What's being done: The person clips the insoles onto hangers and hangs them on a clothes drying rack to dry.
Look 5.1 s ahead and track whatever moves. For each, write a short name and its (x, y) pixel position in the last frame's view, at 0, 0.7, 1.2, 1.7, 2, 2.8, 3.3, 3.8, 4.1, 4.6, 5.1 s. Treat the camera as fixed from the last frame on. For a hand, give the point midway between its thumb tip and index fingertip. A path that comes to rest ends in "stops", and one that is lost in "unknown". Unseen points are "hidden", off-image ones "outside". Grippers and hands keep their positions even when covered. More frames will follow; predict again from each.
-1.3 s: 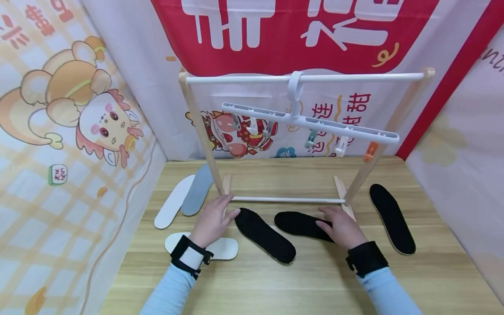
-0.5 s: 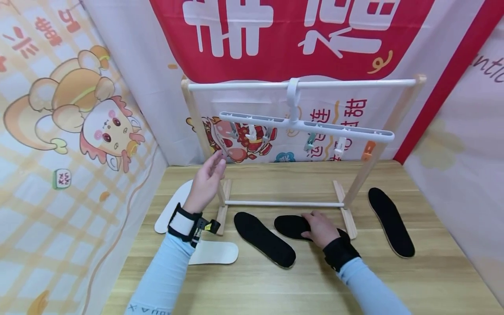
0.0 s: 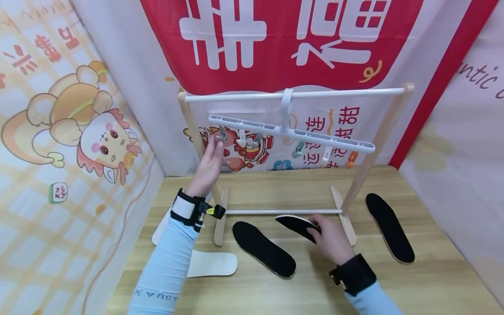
black insole: (304, 227) (297, 231) (282, 230) (266, 228) (262, 229) (251, 224) (248, 221) (245, 219) stops
left hand: (215, 137) (227, 145) (213, 149) (220, 163) (224, 167) (229, 170) stops
right hand: (303, 226) (295, 220) (281, 219) (268, 215) (263, 215) (253, 213) (251, 211) (248, 209) stops

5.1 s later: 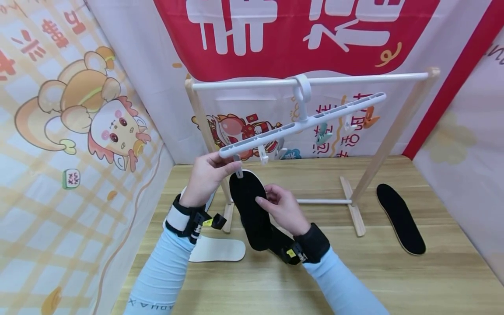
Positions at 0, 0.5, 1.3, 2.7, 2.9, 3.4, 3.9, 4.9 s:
black insole: (250, 209) (249, 202) (250, 181) stops
left hand: (236, 159) (236, 158) (235, 152) (219, 159) (214, 177) (239, 219) (249, 231) (253, 241)
right hand: (254, 196) (257, 195) (279, 192) (335, 207) (349, 211) (373, 222) (397, 220) (410, 205)

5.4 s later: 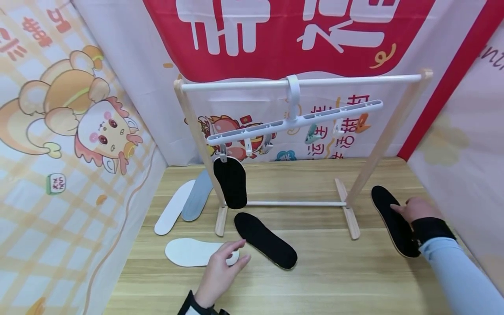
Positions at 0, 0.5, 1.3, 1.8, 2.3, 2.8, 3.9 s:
black insole: (395, 220) (392, 221) (400, 220) (406, 227) (368, 244) (347, 256) (331, 249)
left hand: (245, 247) (242, 248) (239, 250) (238, 247) (239, 235) (248, 198) (247, 143)
right hand: (395, 209) (389, 213) (404, 205) (410, 214) (372, 233) (347, 241) (329, 233)

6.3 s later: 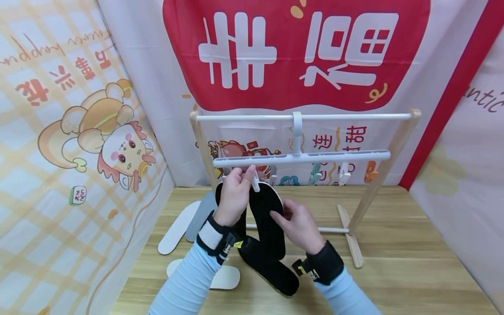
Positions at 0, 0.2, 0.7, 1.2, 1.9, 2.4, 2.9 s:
black insole: (268, 220) (269, 219) (268, 215) (266, 212) (260, 203) stops
left hand: (252, 167) (254, 168) (253, 170) (248, 180) (243, 192) (225, 212) (206, 241)
right hand: (268, 210) (267, 209) (269, 205) (267, 206) (272, 203) (291, 211) (321, 226)

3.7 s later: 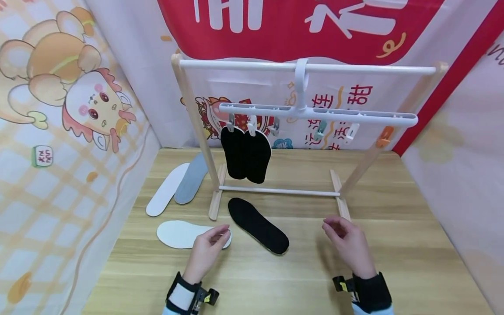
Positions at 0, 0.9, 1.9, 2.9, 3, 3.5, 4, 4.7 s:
black insole: (258, 226) (258, 226) (260, 225) (254, 208) (255, 208) (257, 203) (264, 197) (263, 194)
left hand: (226, 228) (228, 201) (231, 205) (236, 190) (237, 189) (240, 184) (248, 176) (247, 171)
right hand: (320, 223) (311, 237) (309, 236) (304, 220) (304, 216) (302, 198) (294, 164) (273, 122)

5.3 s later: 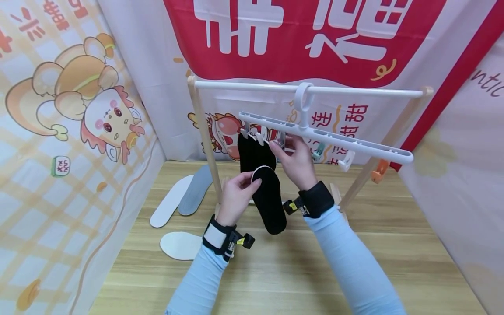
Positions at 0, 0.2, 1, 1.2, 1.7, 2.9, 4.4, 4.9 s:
black insole: (269, 199) (270, 198) (272, 193) (272, 193) (273, 192) (275, 191) (277, 183) (280, 181)
left hand: (256, 177) (257, 174) (265, 169) (266, 169) (266, 168) (268, 165) (263, 167) (260, 169)

